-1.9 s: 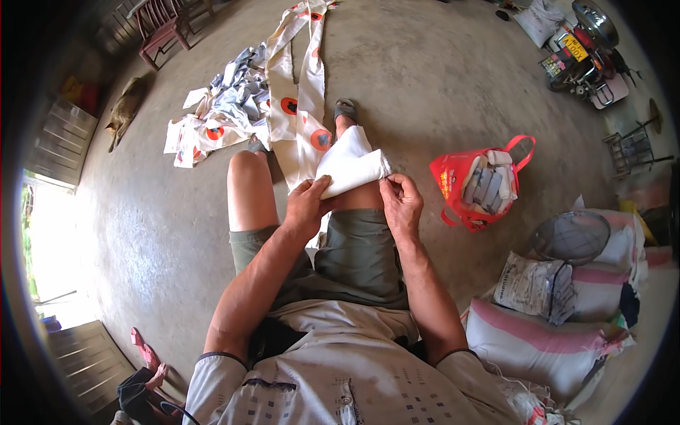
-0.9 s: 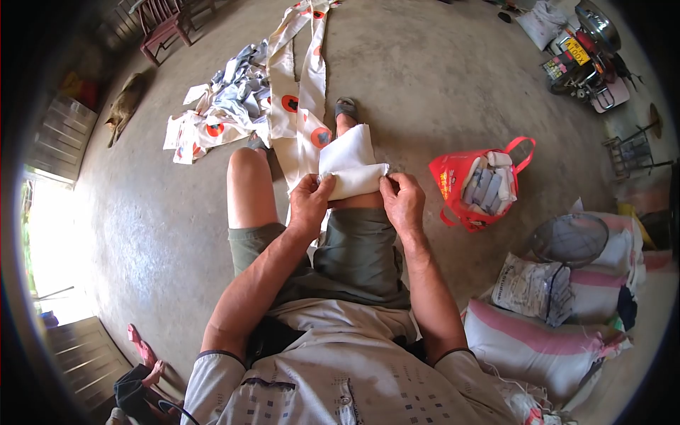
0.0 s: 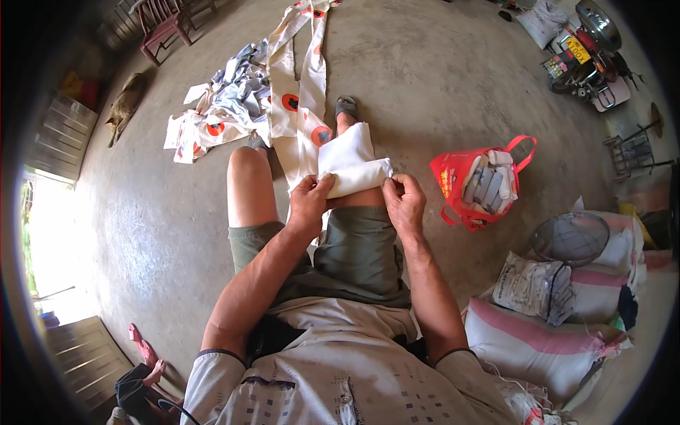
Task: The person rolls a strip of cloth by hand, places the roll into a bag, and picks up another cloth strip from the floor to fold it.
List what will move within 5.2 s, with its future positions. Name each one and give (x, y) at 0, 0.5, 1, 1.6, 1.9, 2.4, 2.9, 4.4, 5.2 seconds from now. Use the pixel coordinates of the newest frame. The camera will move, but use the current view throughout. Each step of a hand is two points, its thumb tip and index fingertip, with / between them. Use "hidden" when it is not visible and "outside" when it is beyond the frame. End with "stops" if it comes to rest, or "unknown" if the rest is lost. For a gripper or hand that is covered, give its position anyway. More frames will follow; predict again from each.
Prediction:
white cloth roll: (355, 173) (355, 173) (354, 173) (351, 180) (355, 185) (358, 191) stops
left hand: (330, 174)/(332, 179) (330, 174)/(332, 179) (328, 175)/(329, 180) (333, 179)/(333, 184) (332, 185)/(334, 190) (339, 191)/(341, 189) (337, 193)/(340, 192) (326, 180)/(334, 185) (339, 189)/(341, 184)
right hand: (387, 179)/(393, 180) (400, 182)/(406, 180) (408, 175)/(407, 172) (377, 172)/(383, 169) (383, 173)/(382, 178) (385, 178)/(389, 175) (383, 184)/(382, 188) (379, 191)/(383, 196) (385, 185)/(381, 183)

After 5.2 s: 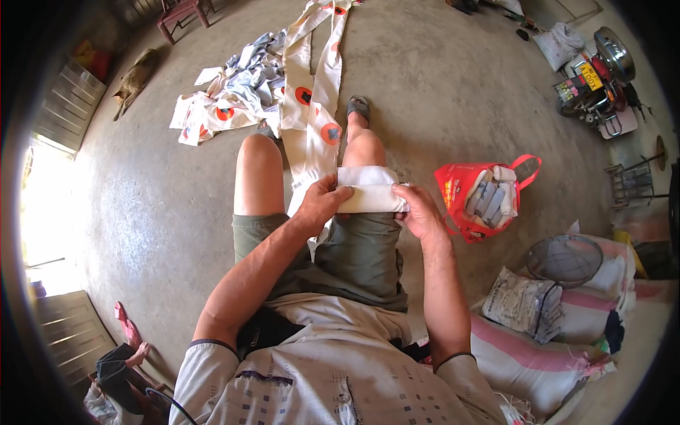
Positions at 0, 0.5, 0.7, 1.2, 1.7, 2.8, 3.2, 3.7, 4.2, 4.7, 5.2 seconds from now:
white cloth roll: (370, 195) (371, 203) (370, 204) (364, 207) (350, 220) (328, 202) (331, 203) (332, 203) (335, 205) (339, 210) (331, 244)
left hand: (351, 188)/(352, 183) (346, 198)/(351, 192) (342, 199)/(348, 194) (335, 174)/(333, 175) (352, 236)/(350, 235) (325, 214)/(316, 213) (321, 216)/(318, 211) (321, 213)/(318, 208) (320, 213)/(320, 201) (322, 217)/(327, 200) (324, 249)/(338, 233)
right hand: (397, 189)/(393, 186) (401, 203)/(399, 197) (403, 208)/(399, 204) (399, 211)/(396, 209) (375, 217)/(372, 216) (337, 205)/(341, 200) (345, 200)/(349, 200) (340, 203)/(345, 201) (352, 192)/(357, 193) (359, 194)/(357, 191) (350, 242)/(347, 232)

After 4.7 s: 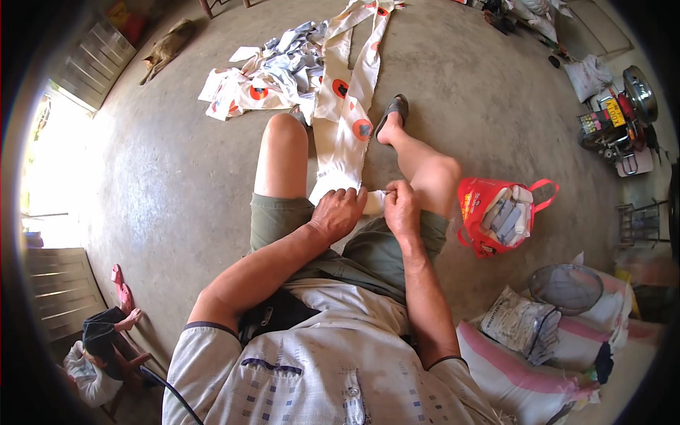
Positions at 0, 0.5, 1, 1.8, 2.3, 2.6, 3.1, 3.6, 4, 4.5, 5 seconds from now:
white cloth roll: (371, 203) (366, 232) (353, 214) (355, 214) (356, 222) (352, 228) (366, 230) (379, 209) (375, 183) (383, 210) (391, 197)
left hand: (353, 207)/(360, 191) (357, 237)/(373, 224) (360, 219)/(363, 220) (362, 227)/(360, 232) (359, 231)/(355, 237) (361, 231)/(363, 234) (359, 244)/(367, 241) (345, 216)/(345, 205) (365, 206)/(375, 203) (378, 221)/(386, 216) (372, 222)/(380, 223)
right hand: (392, 190)/(391, 187) (387, 233)/(387, 222) (389, 218)/(403, 207) (372, 213)/(381, 208) (384, 211)/(388, 214) (388, 209)/(394, 197) (394, 211)/(393, 204) (405, 215)/(409, 206) (368, 237)/(363, 227) (398, 206)/(379, 202) (397, 192)/(389, 188)

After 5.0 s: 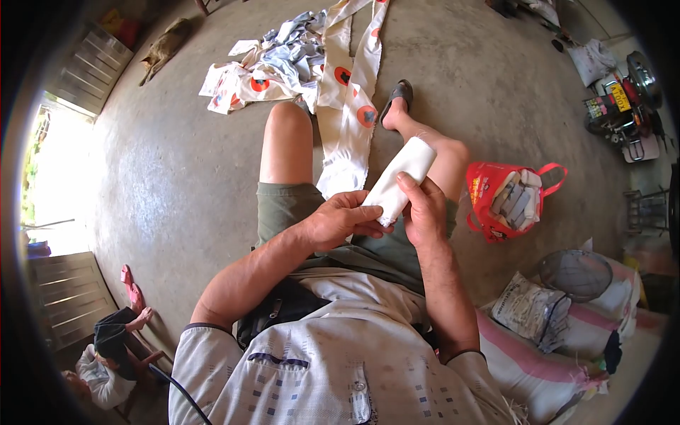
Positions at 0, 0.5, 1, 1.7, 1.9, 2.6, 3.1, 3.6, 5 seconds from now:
white cloth roll: (398, 182) (365, 166) (360, 166) (359, 163) (358, 162) (357, 167) (359, 169) (358, 168) (404, 208)
left hand: (380, 208)/(389, 209) (363, 178)/(376, 179) (357, 177)/(371, 181) (357, 178)/(370, 180) (356, 179)/(368, 177) (348, 171)/(367, 179) (349, 172)/(367, 177) (347, 172)/(367, 180) (384, 227)/(385, 226)
right hand: (405, 176)/(396, 172) (388, 190)/(393, 174) (379, 211)/(381, 206) (389, 204)/(397, 198) (376, 209)/(380, 198) (385, 202)/(390, 188) (367, 214)/(372, 209) (389, 202)/(393, 195) (459, 156)/(447, 151)

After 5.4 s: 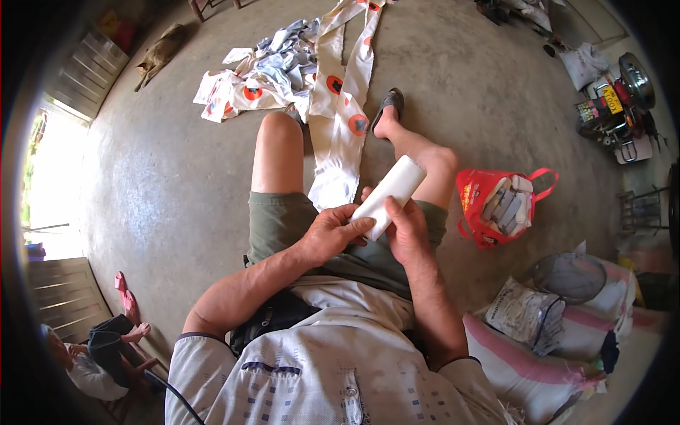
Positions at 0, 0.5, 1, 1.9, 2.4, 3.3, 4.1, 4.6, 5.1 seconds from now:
white cloth roll: (388, 198) (408, 182) (421, 181) (389, 180) (466, 188) (528, 196) (523, 190) stops
left hand: (369, 222)/(374, 223) (366, 219)/(376, 218) (361, 209)/(370, 207) (363, 213)/(364, 209) (378, 225)/(379, 228) (372, 214)/(372, 219) (370, 215)/(369, 219) (375, 221)/(374, 223) (332, 186)/(334, 185)
right hand: (392, 198)/(380, 186) (410, 176)/(399, 167) (426, 173)/(414, 164) (382, 200)/(378, 189) (462, 199)/(457, 193) (525, 191)/(528, 193) (513, 195)/(515, 198) (505, 170)/(505, 168) (375, 159)/(373, 156)

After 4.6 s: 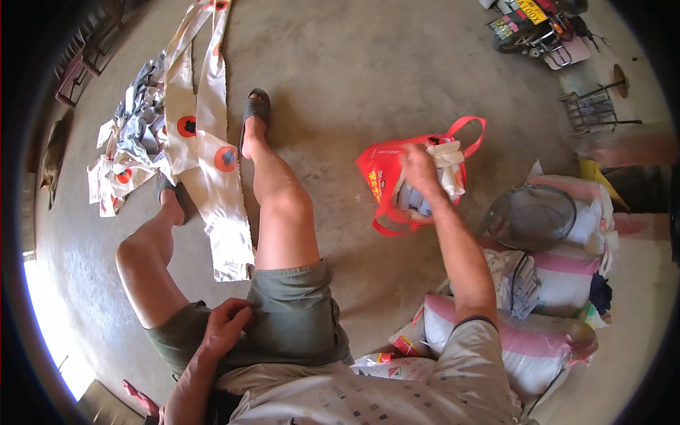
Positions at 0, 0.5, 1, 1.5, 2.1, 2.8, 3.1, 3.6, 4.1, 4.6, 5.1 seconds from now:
long white cloth strip with orange prints: (212, 117) (212, 117) (212, 117) (207, 129) (190, 131) (183, 127) (186, 131) (199, 120) (208, 118) (199, 108) (225, 118)
left hand: (249, 310)/(252, 308) (179, 322)/(183, 313) (143, 282)/(145, 275) (149, 279)/(149, 272) (161, 280)/(160, 269) (184, 272)/(191, 264) (188, 273)/(195, 266) (219, 301)/(213, 287) (210, 295)/(205, 282) (191, 290)/(196, 278) (196, 299)/(203, 296)
right hand: (403, 155)/(403, 150) (210, 254)/(210, 246) (244, 235)/(253, 229) (236, 239)/(239, 243) (196, 229)/(195, 235) (195, 259)/(197, 257) (210, 255)/(214, 250) (205, 269)/(201, 260) (212, 271)/(207, 267) (201, 275)/(191, 260) (210, 247)/(221, 202)

